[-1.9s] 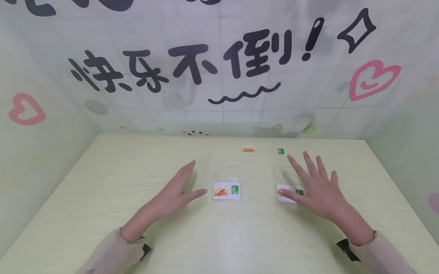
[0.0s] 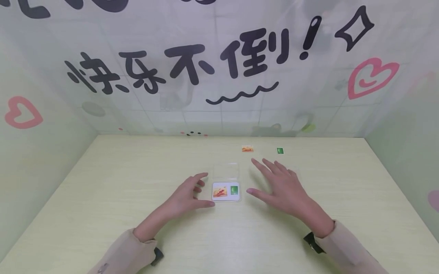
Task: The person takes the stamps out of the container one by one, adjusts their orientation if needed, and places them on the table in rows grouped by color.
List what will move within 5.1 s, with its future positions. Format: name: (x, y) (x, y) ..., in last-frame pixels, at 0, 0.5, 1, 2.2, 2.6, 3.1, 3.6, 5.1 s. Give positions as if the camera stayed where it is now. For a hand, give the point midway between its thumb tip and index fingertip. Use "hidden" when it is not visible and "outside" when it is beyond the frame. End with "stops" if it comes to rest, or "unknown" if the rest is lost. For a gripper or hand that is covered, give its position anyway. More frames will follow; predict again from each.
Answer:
right hand: (245, 174) (240, 176) (237, 178) (224, 186) (222, 186) (220, 187) stops

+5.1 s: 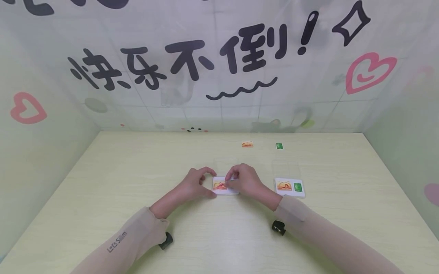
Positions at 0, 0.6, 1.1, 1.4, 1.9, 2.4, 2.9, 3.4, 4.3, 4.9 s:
orange and red stamp: (219, 185) (220, 184) (220, 183) (220, 182) (221, 182) (222, 181) (223, 179) (223, 176) (228, 169) (228, 166)
right hand: (220, 183) (220, 181) (220, 181) (219, 180) (220, 179) (220, 178) (220, 176) (221, 173) (226, 167) (226, 163)

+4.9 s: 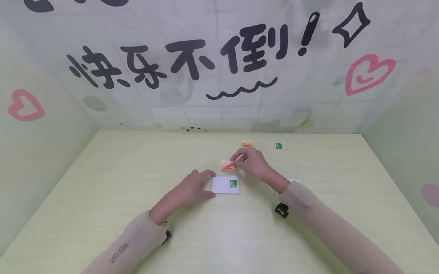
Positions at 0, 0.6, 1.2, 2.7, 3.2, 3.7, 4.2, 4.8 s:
orange and red stamp: (228, 166) (228, 162) (228, 159) (230, 152) (232, 151) (233, 148) (234, 147) (235, 144)
right hand: (226, 163) (226, 160) (226, 157) (228, 149) (230, 147) (231, 145) (232, 144) (233, 142)

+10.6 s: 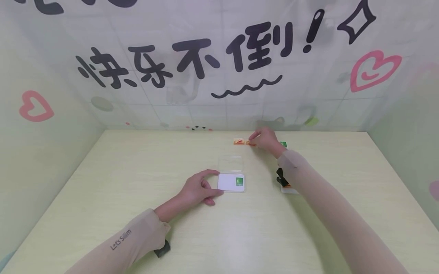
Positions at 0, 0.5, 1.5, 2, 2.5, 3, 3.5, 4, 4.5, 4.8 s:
right hand: (244, 141) (245, 143) (243, 145) (242, 151) (240, 156) (239, 160) (239, 166) (236, 172) (235, 179) (235, 179)

